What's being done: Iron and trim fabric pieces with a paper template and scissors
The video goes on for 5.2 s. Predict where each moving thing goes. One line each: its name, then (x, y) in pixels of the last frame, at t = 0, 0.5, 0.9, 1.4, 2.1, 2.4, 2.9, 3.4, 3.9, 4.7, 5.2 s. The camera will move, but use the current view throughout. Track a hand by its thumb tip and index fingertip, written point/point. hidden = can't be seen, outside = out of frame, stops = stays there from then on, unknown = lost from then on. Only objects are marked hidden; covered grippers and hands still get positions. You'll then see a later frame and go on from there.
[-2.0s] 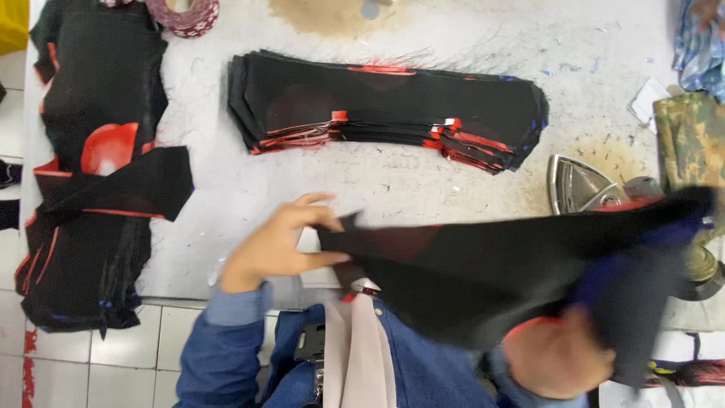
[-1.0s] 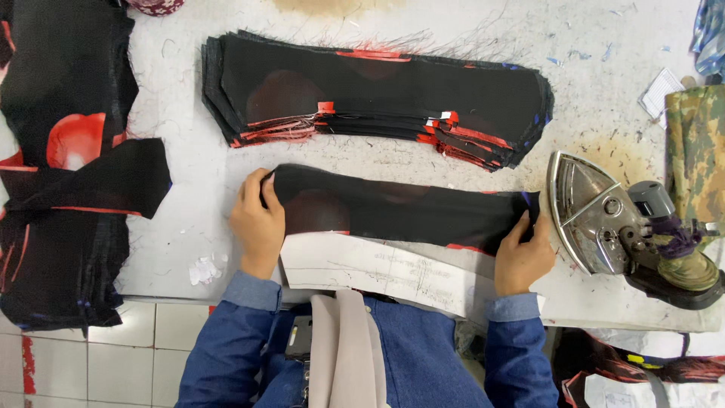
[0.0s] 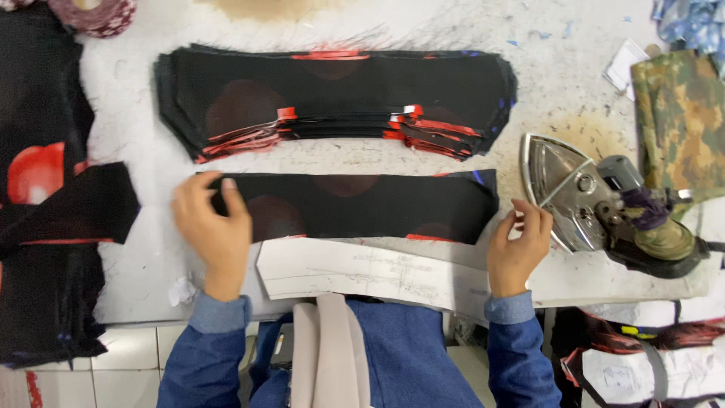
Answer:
black fabric collar piece with red marks: (353, 206) (344, 205) (352, 199) (355, 198) (351, 198) (353, 193) (354, 190) (350, 191) (345, 214) stops
metal steam iron: (603, 206) (603, 206) (603, 206) (603, 206) (603, 206) (603, 206) (603, 206) (596, 198) (561, 232) (544, 227) (619, 205)
left hand: (237, 182)/(227, 181) (470, 240)/(483, 208) (471, 237)/(479, 213) (477, 185)/(480, 178) (486, 182)/(494, 173) (497, 175)/(499, 163) (493, 177)/(492, 177) (479, 178)/(493, 182) (456, 173)/(491, 183) (431, 211)/(436, 201) (431, 211)/(438, 200)
right hand: (514, 213)/(513, 202) (489, 187)/(493, 188) (500, 174)/(497, 177) (497, 176)/(497, 179) (478, 230)/(484, 200) (480, 227)/(490, 193) (476, 228)/(493, 184) (584, 165)/(599, 157) (533, 238)/(538, 220) (523, 194)/(545, 196) (628, 159)/(649, 146)

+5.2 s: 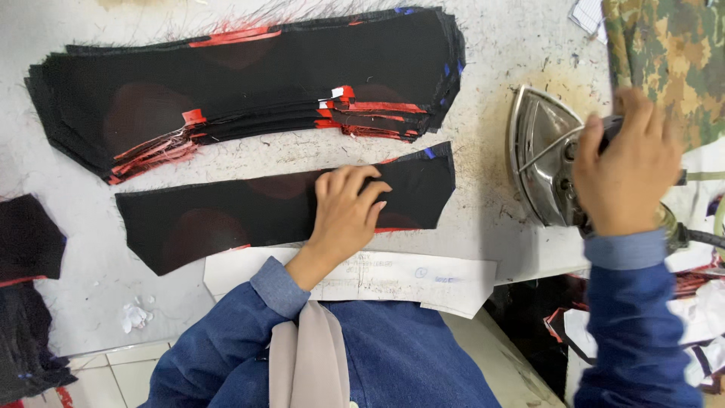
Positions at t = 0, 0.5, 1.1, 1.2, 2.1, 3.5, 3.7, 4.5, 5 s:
white paper template: (357, 278) (357, 278) (357, 278) (357, 278) (291, 200) (296, 206) (298, 203) (304, 207) (293, 207)
left hand: (381, 203)/(387, 190) (409, 212)/(414, 179) (409, 216)/(428, 179) (402, 222)/(424, 186) (125, 235)/(114, 249) (165, 225)/(138, 237) (164, 224)/(137, 233) (237, 262)/(219, 239) (234, 259)/(221, 237)
right hand: (591, 122)/(614, 105) (454, 182)/(446, 153) (476, 189)/(462, 156) (486, 193)/(475, 162) (442, 189)/(448, 194) (384, 230)/(383, 205) (368, 240)/(363, 219) (388, 245)/(396, 220) (399, 240)/(405, 215)

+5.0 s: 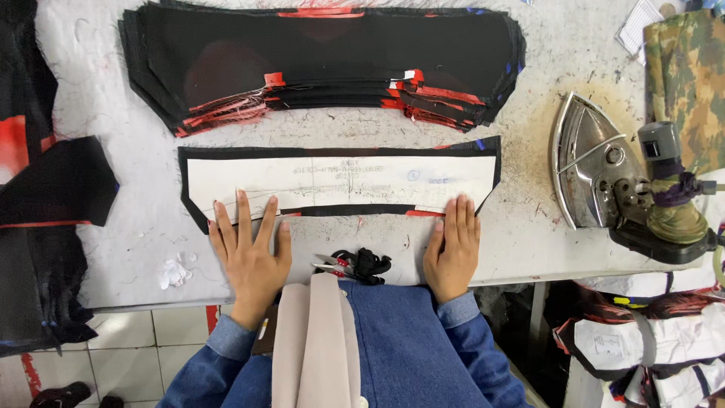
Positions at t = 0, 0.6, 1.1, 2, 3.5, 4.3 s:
black fabric collar piece with red marks: (346, 209) (346, 209) (346, 209) (346, 206) (339, 203) (330, 201)
left hand: (284, 222)/(276, 199) (279, 222)/(267, 200) (274, 220)/(266, 203) (336, 156)/(330, 154) (322, 156)/(316, 154) (297, 156)/(289, 153)
right hand: (441, 223)/(451, 199) (436, 224)/(444, 201) (411, 232)/(407, 210) (394, 151)/(401, 153) (348, 152)/(362, 145) (319, 150)/(325, 141)

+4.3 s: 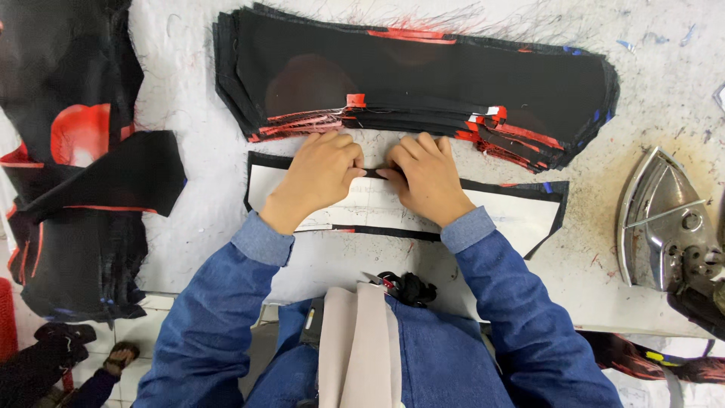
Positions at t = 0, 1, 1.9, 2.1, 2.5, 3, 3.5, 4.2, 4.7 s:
red thread snips with black strap: (401, 287) (456, 291) (440, 273) (447, 273) (447, 271) (447, 272) (439, 274) (339, 248) (332, 247)
left hand: (361, 174)/(354, 170) (370, 214)/(380, 199) (457, 254)/(471, 225) (458, 251)/(474, 226) (458, 248)/(479, 236) (457, 248)/(476, 238) (361, 224)/(385, 223) (320, 223)/(333, 206) (321, 221)/(335, 206)
right hand: (384, 172)/(392, 164) (461, 296)/(458, 283) (464, 266)/(443, 280) (466, 262)/(444, 275) (465, 254)/(448, 272) (466, 252)/(451, 271) (448, 264)/(423, 286) (336, 241)/(322, 271) (330, 239)/(316, 265)

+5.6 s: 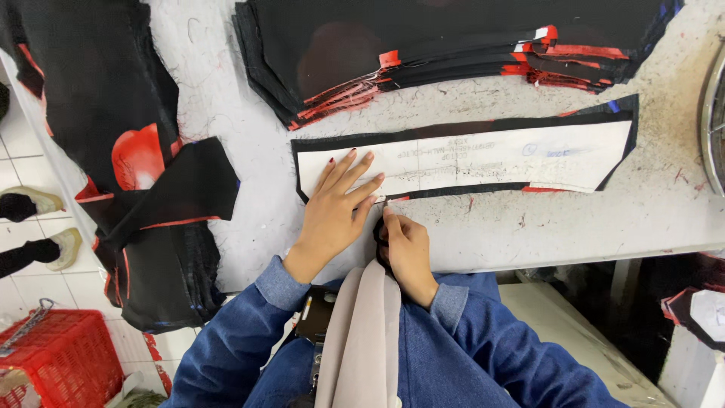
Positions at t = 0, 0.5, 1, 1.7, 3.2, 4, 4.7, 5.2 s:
black fabric collar piece with red marks: (464, 189) (464, 189) (501, 190) (437, 194) (486, 185) (450, 192) (462, 187) (428, 146)
metal steam iron: (714, 125) (714, 125) (714, 125) outside (604, 187) (563, 189) (578, 200) (549, 190)
red thread snips with black strap: (383, 223) (394, 253) (391, 262) stops
left hand: (375, 196)/(384, 177) (386, 180)/(394, 170) (515, 207)/(509, 179) (515, 183)/(500, 178) (482, 191)/(456, 168) (472, 261)/(464, 257) (450, 190)/(434, 181) (420, 203)/(412, 188)
right hand: (384, 212)/(378, 237) (397, 276)/(408, 250) (533, 202)/(528, 189) outside (593, 192)/(630, 180) (531, 216)/(569, 197) (550, 238)/(571, 217) (509, 215)/(544, 194)

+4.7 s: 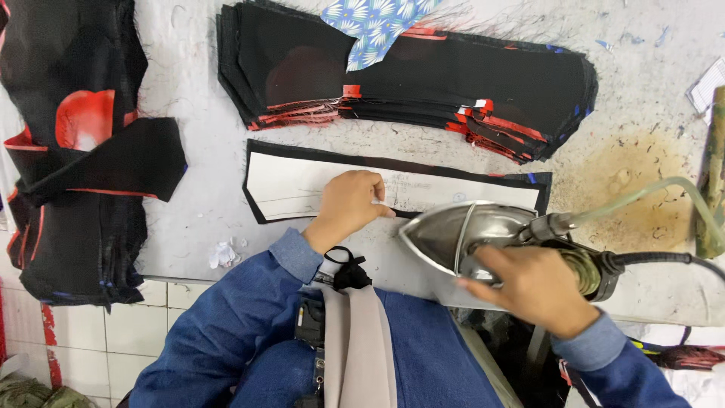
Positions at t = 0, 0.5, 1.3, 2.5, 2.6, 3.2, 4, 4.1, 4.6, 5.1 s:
black fabric collar piece with red marks: (399, 213) (372, 167) (372, 167) (372, 167) (372, 167) (372, 167) (372, 167) (392, 217) (422, 195) (393, 185)
metal steam iron: (498, 247) (468, 232) (435, 237) (373, 223) (367, 217) (537, 239) (678, 235) stops
white paper template: (391, 190) (391, 190) (391, 190) (391, 190) (391, 190) (391, 190) (388, 181) (413, 179) (434, 246) (415, 261)
left hand: (390, 214)/(377, 203) (360, 220)/(355, 204) (342, 200)/(338, 196) (268, 213)/(256, 204) (268, 213)/(256, 205) (340, 209)/(325, 196) (251, 206)/(244, 194) (249, 209)/(245, 195) (275, 186)/(248, 183) (251, 171)/(249, 175)
right hand: (461, 272)/(483, 258) (431, 244)/(464, 233) (389, 259)/(426, 245) (325, 244)/(357, 226) (319, 238)/(351, 222) (515, 254)/(544, 239) (474, 209)/(499, 186) (505, 205)/(527, 191) (551, 310)/(539, 291) (508, 206)/(523, 201)

